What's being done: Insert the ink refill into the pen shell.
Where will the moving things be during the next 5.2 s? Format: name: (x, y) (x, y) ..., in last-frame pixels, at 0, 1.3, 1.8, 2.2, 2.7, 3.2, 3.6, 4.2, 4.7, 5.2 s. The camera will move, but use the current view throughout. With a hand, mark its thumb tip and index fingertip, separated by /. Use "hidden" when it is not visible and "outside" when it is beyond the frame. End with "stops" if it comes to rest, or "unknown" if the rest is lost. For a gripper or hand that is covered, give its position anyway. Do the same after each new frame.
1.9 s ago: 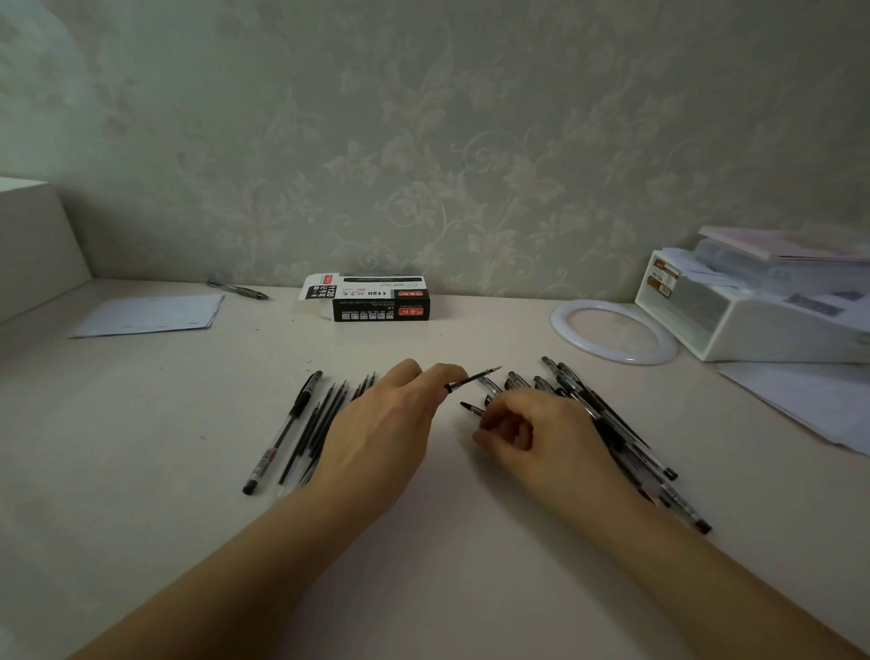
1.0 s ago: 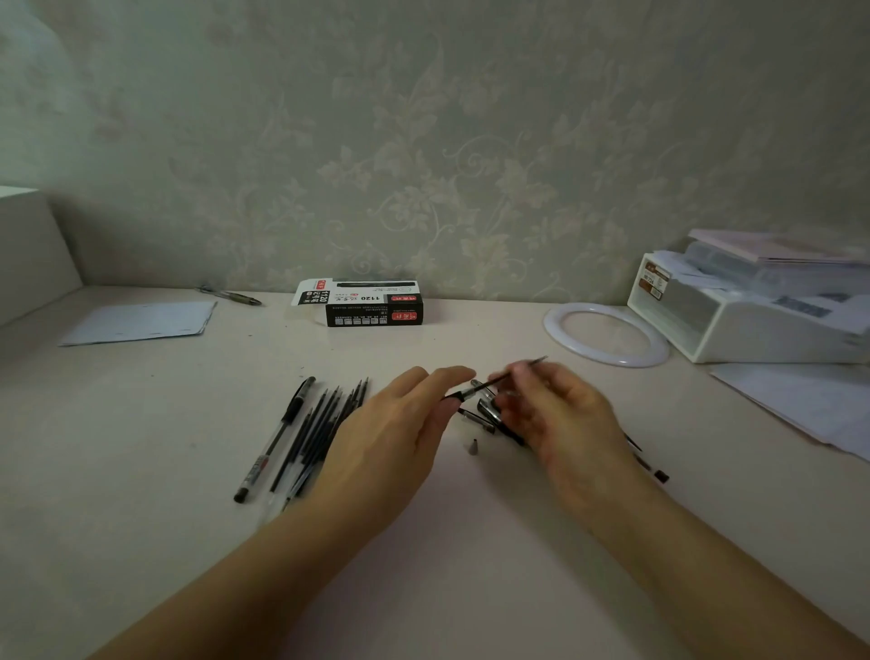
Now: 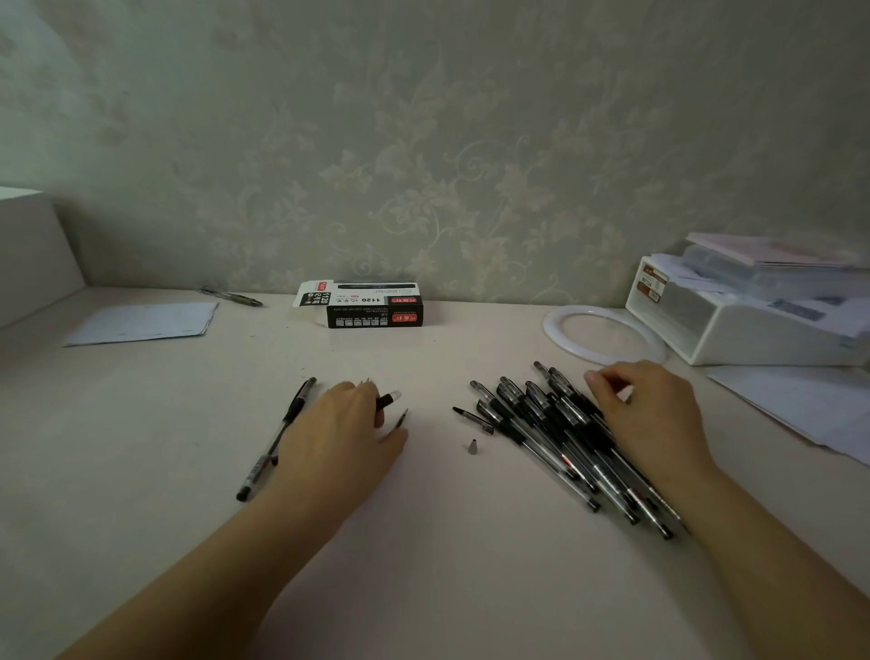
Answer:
clear pen shell with black grip: (351, 415) (407, 413) (405, 414) (404, 423) (404, 419) (409, 428) (406, 430) (422, 427) stops
silver pen tip cone: (472, 446) (472, 446) (472, 446) (472, 446) (472, 446) (471, 408) (468, 412) (477, 422) stops
black ink refill: (387, 438) (512, 379) (521, 378) (523, 373) (451, 394) hidden hidden hidden hidden hidden
left hand: (408, 413)/(377, 421) (457, 396)/(462, 398) (452, 394)/(460, 394) (454, 404)/(462, 404) (452, 403)/(458, 397) (457, 414)/(470, 404) (456, 415)/(472, 409) (461, 424)/(471, 421) stops
right hand: (591, 371)/(591, 386) (537, 362)/(520, 367) (547, 362)/(535, 367) (550, 354)/(542, 359) (459, 429)/(465, 403) (479, 408)/(474, 399) (476, 409)/(471, 400) (476, 401)/(478, 444) (472, 403)/(472, 427) (476, 406)/(478, 427)

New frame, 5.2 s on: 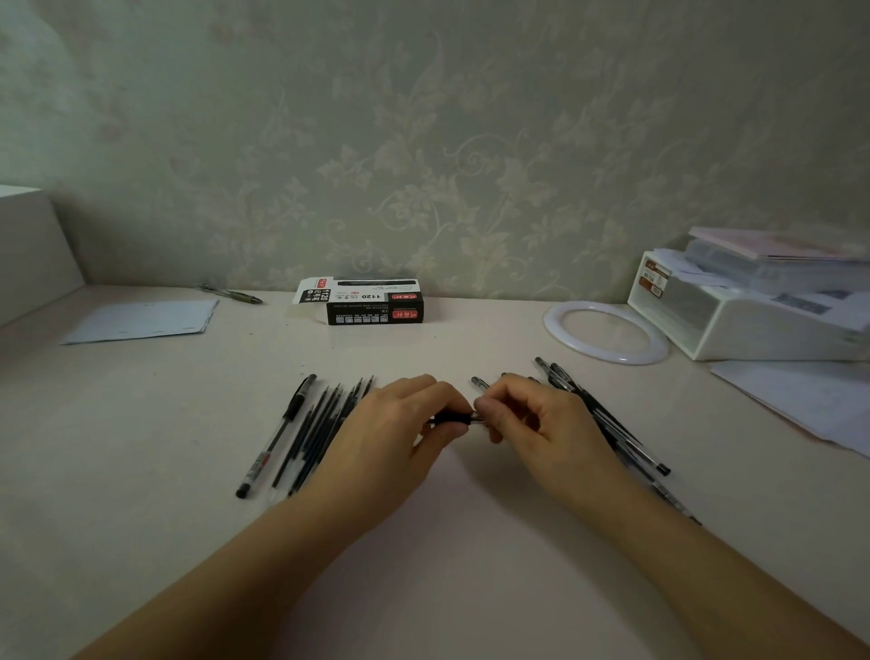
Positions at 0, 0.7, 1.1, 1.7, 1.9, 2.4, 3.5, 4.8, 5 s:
clear pen shell with black grip: (421, 420) (392, 407) (392, 418) (405, 416) (405, 416) (310, 368) (268, 433) stops
clear pen cap with black clip: hidden (473, 414) (466, 406) (462, 418) (463, 417) (335, 342) (301, 386) stops
silver pen tip cone: (477, 416) (444, 396) (450, 409) hidden hidden hidden hidden hidden hidden
clear pen shell with black grip: hidden hidden hidden hidden hidden (533, 443) (465, 400) (401, 404) (403, 408)
clear pen cap with black clip: hidden hidden hidden hidden hidden (492, 408) (503, 370) (478, 384) (455, 426)
left hand: (464, 423)/(469, 418) (430, 398)/(439, 389) (437, 411)/(449, 402) (445, 419)/(446, 417) (447, 416)/(447, 415) (323, 351)/(314, 353) (483, 394)/(467, 400) (449, 392)/(425, 396) (431, 397)/(424, 399)
right hand: (477, 402)/(479, 423) (473, 417)/(470, 409) (481, 407)/(481, 409) (471, 419)/(461, 414) (471, 418)/(461, 413) (505, 401)/(516, 403) (480, 381)/(477, 386) (479, 379)/(491, 384) (463, 425)/(467, 425)

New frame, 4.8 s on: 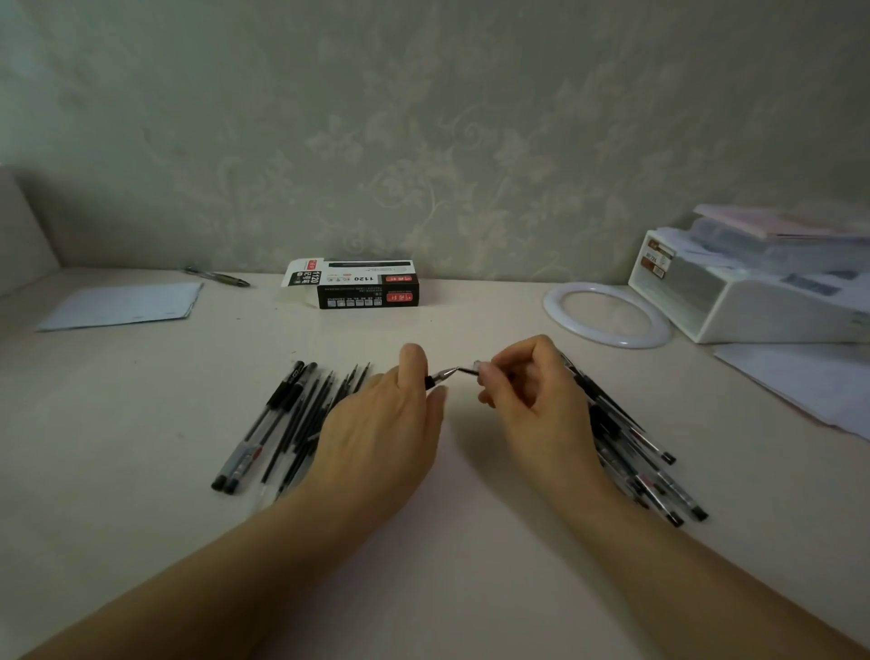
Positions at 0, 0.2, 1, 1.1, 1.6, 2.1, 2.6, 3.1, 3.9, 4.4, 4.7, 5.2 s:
clear pen shell with black grip: (397, 395) (399, 397) (402, 413) (401, 416) (408, 415) (407, 429) (402, 420) (391, 415) (409, 408) (389, 404) (341, 401) (324, 415)
clear pen cap with black clip: (478, 373) (455, 417) hidden hidden hidden hidden hidden (466, 412) stops
silver pen tip cone: (444, 374) (447, 381) (453, 406) (453, 407) (461, 410) (465, 413) (465, 408) (493, 382) (476, 436) stops
black ink refill: hidden hidden hidden hidden hidden hidden hidden (443, 398) (463, 379) (610, 345) (624, 408) hidden
left hand: (448, 382)/(422, 385) (428, 385)/(421, 388) (446, 403)/(450, 395) (444, 402)/(448, 394) (449, 411)/(449, 412) (467, 426)/(452, 408) (452, 409)/(446, 414) (439, 396)/(455, 385) (438, 404)/(452, 382) (423, 395)/(434, 372) (384, 382)/(373, 385) (377, 408)/(350, 411)
right hand: (479, 366)/(491, 371) (462, 414)/(466, 415) (452, 393)/(452, 400) (452, 393)/(449, 398) (462, 405)/(454, 413) (464, 400)/(463, 411) (455, 415)/(451, 395) (489, 391)/(492, 386) (461, 389)/(453, 383) (638, 297)/(628, 302) (591, 371)/(593, 378) (595, 377)/(596, 387)

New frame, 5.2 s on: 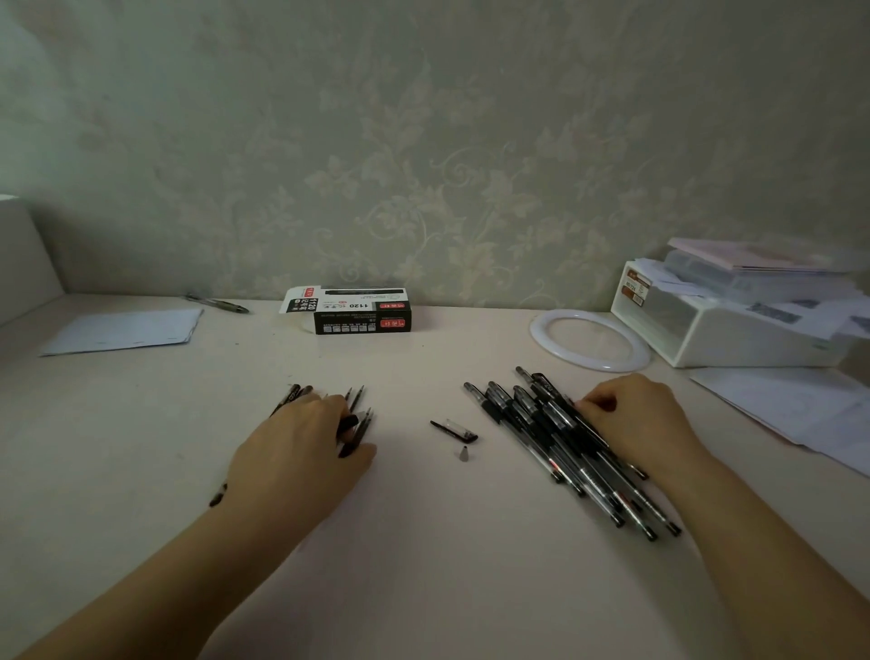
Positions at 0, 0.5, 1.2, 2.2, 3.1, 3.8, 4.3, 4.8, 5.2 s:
clear pen shell with black grip: (319, 435) (327, 442) (381, 432) (381, 433) (390, 445) (392, 444) (391, 441) (375, 433) (373, 437)
silver pen tip cone: (464, 453) (464, 453) (464, 453) hidden (445, 435) (445, 433) (446, 433) (428, 419) (426, 434)
black ink refill: (351, 442) (348, 437) (458, 405) (429, 408) hidden hidden hidden hidden hidden
left hand: (369, 429)/(344, 432) (356, 416)/(341, 427) (431, 414)/(430, 412) (427, 418)/(433, 405) (441, 440)/(442, 425) (439, 442)/(438, 436) (442, 441)/(441, 441) (411, 424)/(415, 421) (413, 432)/(422, 426)
right hand: (577, 399)/(578, 409) (585, 396)/(581, 406) (476, 382)/(462, 395) (433, 445)/(441, 423) (448, 435)/(445, 427) (445, 413)/(447, 442) (445, 421)/(449, 451) (451, 435)/(453, 421) (453, 435)/(449, 427)

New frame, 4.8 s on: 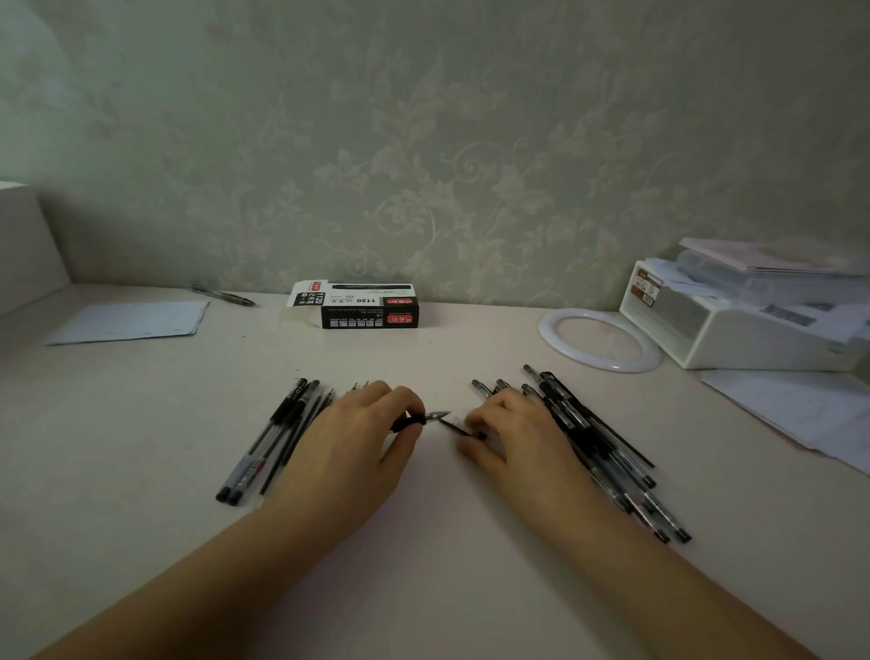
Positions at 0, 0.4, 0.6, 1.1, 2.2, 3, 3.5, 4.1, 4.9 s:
clear pen shell with black grip: (385, 429) (383, 432) (384, 432) (383, 429) (364, 401) (257, 440) (245, 440) stops
clear pen cap with black clip: (464, 430) (453, 429) (451, 427) (459, 423) (418, 383) (284, 389) stops
clear pen shell with black grip: hidden hidden hidden hidden hidden (517, 426) (426, 417) (419, 428) (391, 428)
clear pen cap with black clip: hidden hidden hidden hidden hidden (470, 393) (475, 382) (474, 410) (467, 437)
left hand: (420, 421)/(424, 418) (422, 428)/(431, 422) (423, 428)/(429, 424) (419, 424)/(429, 421) (395, 390)/(397, 383) (273, 374)/(262, 375) (447, 399)/(446, 412) (457, 423)/(439, 432) (427, 416)/(411, 419)
right hand: (460, 432)/(461, 418) (462, 432)/(459, 424) (464, 433)/(456, 421) (475, 429)/(466, 417) (465, 417)/(462, 382) (503, 405)/(515, 414) (424, 424)/(420, 440) (455, 404)/(454, 430) (458, 444)/(455, 441)

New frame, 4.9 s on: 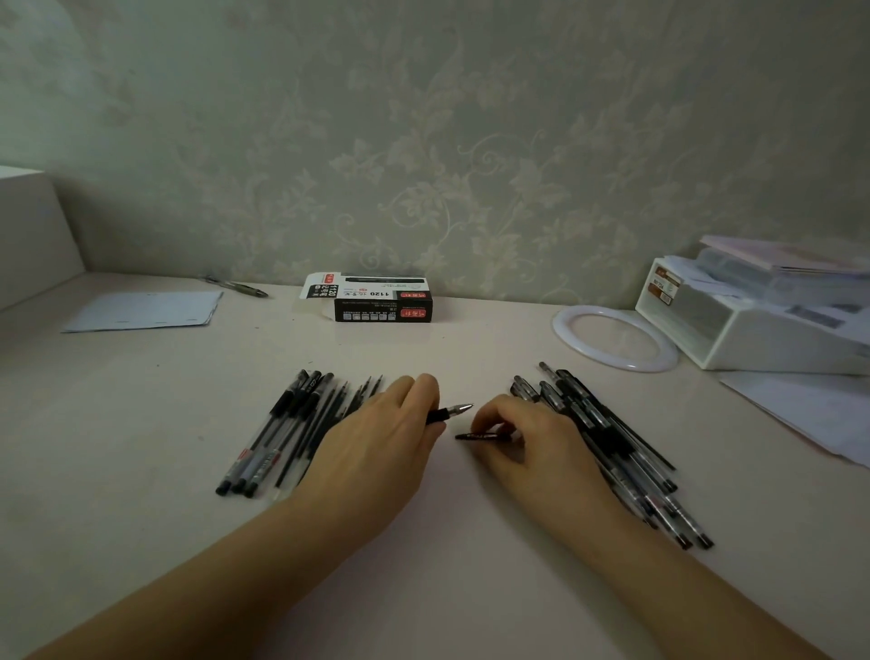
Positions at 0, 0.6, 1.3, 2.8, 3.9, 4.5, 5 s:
clear pen shell with black grip: (408, 423) (418, 423) (419, 423) (417, 422) (345, 426) (396, 400) (408, 420)
clear pen cap with black clip: (484, 434) (487, 459) stops
silver pen tip cone: (459, 408) (475, 415) (478, 412) (494, 434) stops
black ink refill: hidden hidden hidden (482, 396) (628, 408) (675, 422) (675, 422)
black ink refill: hidden hidden hidden hidden (377, 413) (424, 416) (556, 372)
left hand: (445, 413)/(428, 415) (462, 411)/(460, 410) (460, 414)/(456, 414) (459, 413)/(465, 403) (381, 402)/(363, 407) (452, 378)/(431, 384) (459, 405)/(471, 386)
right hand: (475, 441)/(472, 438) (474, 419)/(471, 408) (479, 409)/(478, 409) (499, 383)/(484, 384) (571, 373)/(568, 380) (438, 436)/(437, 413) (549, 366)/(532, 379)

